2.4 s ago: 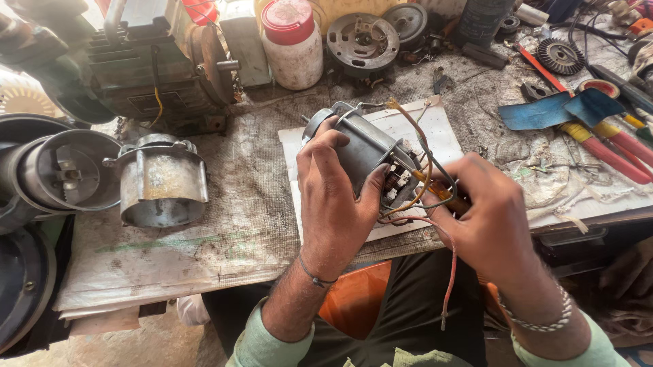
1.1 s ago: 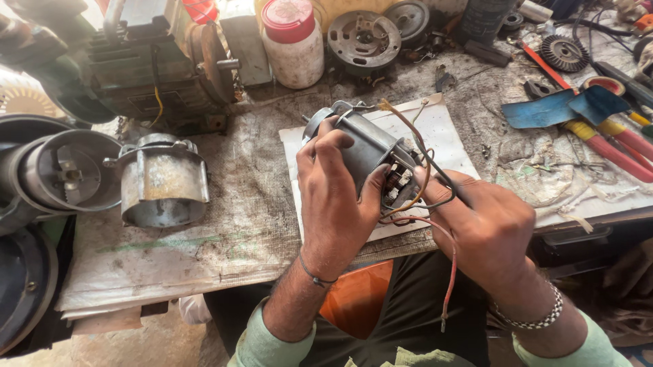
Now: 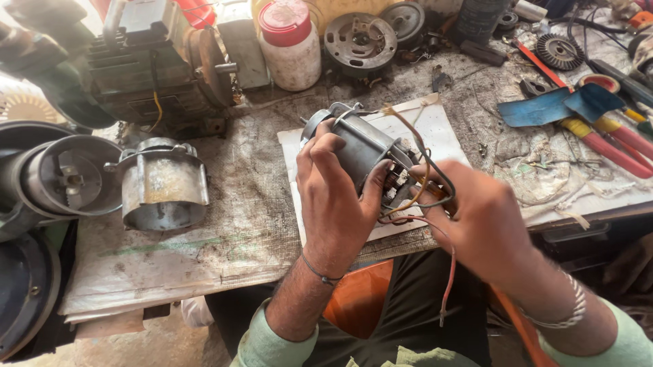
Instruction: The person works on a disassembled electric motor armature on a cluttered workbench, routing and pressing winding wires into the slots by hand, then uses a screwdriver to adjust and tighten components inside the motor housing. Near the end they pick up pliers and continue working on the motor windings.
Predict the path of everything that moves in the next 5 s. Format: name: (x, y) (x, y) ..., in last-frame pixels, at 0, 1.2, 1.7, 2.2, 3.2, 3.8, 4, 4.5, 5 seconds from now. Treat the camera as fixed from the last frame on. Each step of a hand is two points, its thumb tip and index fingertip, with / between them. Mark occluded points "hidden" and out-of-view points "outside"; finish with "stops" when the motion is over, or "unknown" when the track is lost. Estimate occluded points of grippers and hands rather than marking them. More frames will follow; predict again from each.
silver electric motor with wires: (363, 152) (363, 149) (361, 148) (361, 148) (360, 148) (360, 150) (361, 153) (357, 156) (354, 161)
amber-handled screwdriver: (428, 191) (432, 183) (411, 164) (428, 168) (423, 168) (529, 143) (537, 148) (499, 146) (533, 151)
left hand: (385, 168)/(341, 138) (381, 166)/(338, 132) (377, 164)/(344, 127) (380, 162)/(338, 125) (378, 162)/(346, 132) (378, 164)/(337, 120) (380, 163)/(337, 121) (375, 168)/(328, 120) (339, 218)/(291, 144)
right hand: (420, 194)/(421, 170) (420, 196)/(424, 173) (429, 192)/(406, 157) (421, 184)/(418, 162) (424, 170)/(407, 156) (506, 143)/(508, 115) (530, 156)/(534, 124) (494, 158)/(498, 134) (518, 155)/(522, 140)

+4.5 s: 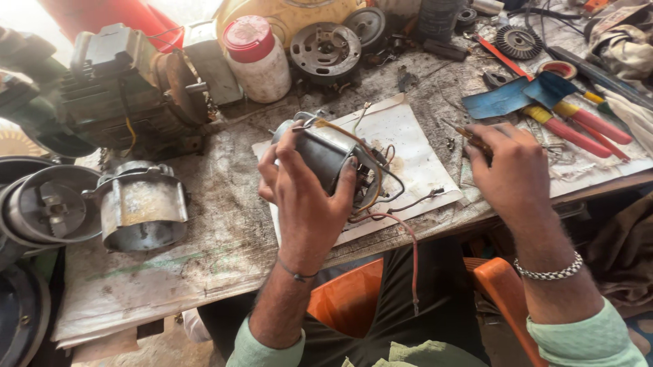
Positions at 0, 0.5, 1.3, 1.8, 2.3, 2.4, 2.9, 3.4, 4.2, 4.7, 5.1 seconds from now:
silver electric motor with wires: (331, 160) (328, 166) (339, 150) (352, 142) (354, 138) (352, 138) (353, 140) (352, 139) (345, 143) stops
amber-handled screwdriver: (471, 138) (503, 140) (488, 153) (523, 150) (473, 334) (400, 278) (410, 205) (409, 187) (415, 170) (419, 163) (407, 179)
left hand: (351, 170)/(298, 128) (319, 222)/(264, 155) (338, 201)/(285, 139) (342, 194)/(308, 129) (363, 205)/(314, 133) (376, 205)/(312, 129) (374, 196)/(306, 128) (374, 188)/(312, 125) (368, 201)/(351, 136) (367, 201)/(353, 133) (370, 196)/(362, 144)
right hand: (469, 149)/(470, 126) (490, 145)/(492, 130) (470, 146)/(476, 142) (502, 140)/(506, 138) (417, 280)/(394, 254) (378, 243)/(363, 219) (376, 190)/(383, 162) (376, 173)/(390, 148) (375, 161)/(387, 148) (379, 159)/(391, 128) (378, 162)/(384, 137)

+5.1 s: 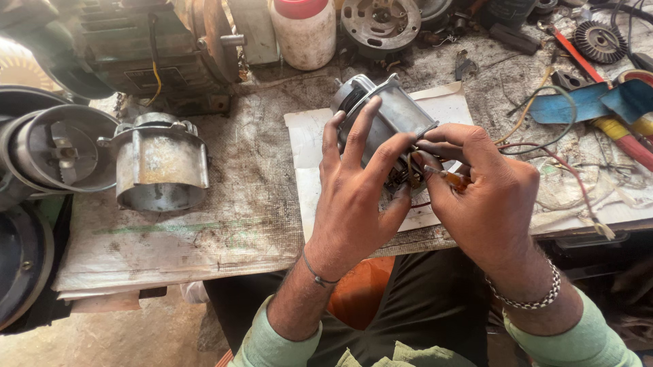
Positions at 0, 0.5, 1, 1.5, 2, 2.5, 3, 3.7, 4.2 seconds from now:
amber-handled screwdriver: (454, 179) (458, 165) (456, 166) (448, 172) (458, 167) (455, 167) (450, 170) (454, 167) (466, 171)
right hand: (423, 155)/(438, 128) (426, 149)/(447, 120) (424, 145)/(453, 121) (421, 149)/(452, 124) (424, 147)/(455, 123) (421, 146)/(458, 122) (420, 146)/(454, 125) (421, 145)/(454, 123) (438, 144)/(455, 126)

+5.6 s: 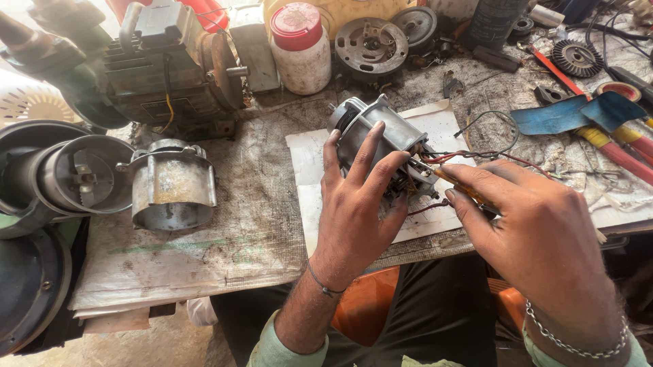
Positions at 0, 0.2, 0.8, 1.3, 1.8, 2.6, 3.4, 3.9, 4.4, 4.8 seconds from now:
amber-handled screwdriver: (459, 186) (460, 186) (445, 177) (448, 178) (443, 176) (452, 185) (446, 185) (435, 179) (432, 181) (444, 188)
left hand: (402, 201)/(403, 154) (403, 201)/(403, 154) (403, 202)/(404, 153) (403, 201)/(402, 155) (403, 199)/(406, 153) (399, 199)/(413, 151) (393, 202)/(407, 149) (393, 201)/(407, 148) (390, 204)/(403, 150) (393, 204)/(395, 141)
right hand: (451, 197)/(444, 165) (451, 196)/(445, 165) (448, 189)/(444, 164) (444, 188)/(448, 166) (447, 182)/(446, 163) (438, 190)/(444, 168) (433, 192)/(435, 171) stops

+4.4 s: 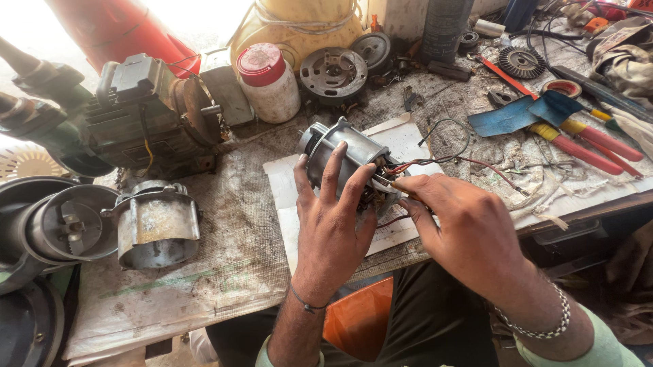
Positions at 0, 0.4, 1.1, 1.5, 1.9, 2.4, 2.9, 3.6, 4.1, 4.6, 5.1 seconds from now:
amber-handled screwdriver: (401, 190) (414, 195) (411, 192) (417, 197) (417, 197) (416, 197) (404, 190) (398, 186) (406, 191) (398, 187) (392, 183)
left hand: (369, 216)/(371, 164) (372, 215)/(362, 157) (372, 213)/(348, 158) (372, 213)/(350, 158) (373, 213)/(350, 158) (373, 211)/(350, 158) (373, 213)/(351, 158) (384, 204)/(310, 144) (382, 206)/(313, 147) (388, 213)/(324, 147) (393, 213)/(320, 147)

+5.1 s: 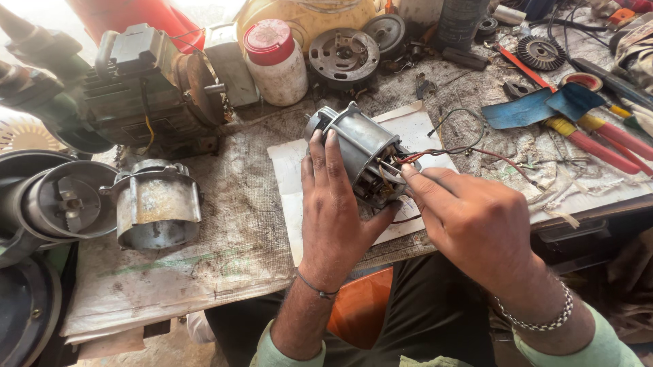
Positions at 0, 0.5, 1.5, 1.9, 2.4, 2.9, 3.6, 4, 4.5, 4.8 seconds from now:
amber-handled screwdriver: (400, 173) (422, 190) (396, 172) (421, 193) (419, 186) (398, 172) (393, 173) (419, 191) (419, 190) (389, 170)
left hand: (398, 204)/(328, 133) (396, 208)/(346, 130) (396, 206)/(368, 137) (397, 209)/(369, 137) (396, 208)/(370, 137) (398, 209)/(370, 138) (395, 209)/(368, 138) stops
right hand: (419, 196)/(408, 169) (410, 197)/(413, 175) (416, 195)/(401, 164) (407, 201)/(408, 173) (404, 193)/(412, 168) (429, 196)/(406, 176) (421, 197)/(398, 170) (406, 197)/(404, 171) (407, 197)/(406, 167) (426, 204)/(398, 174)

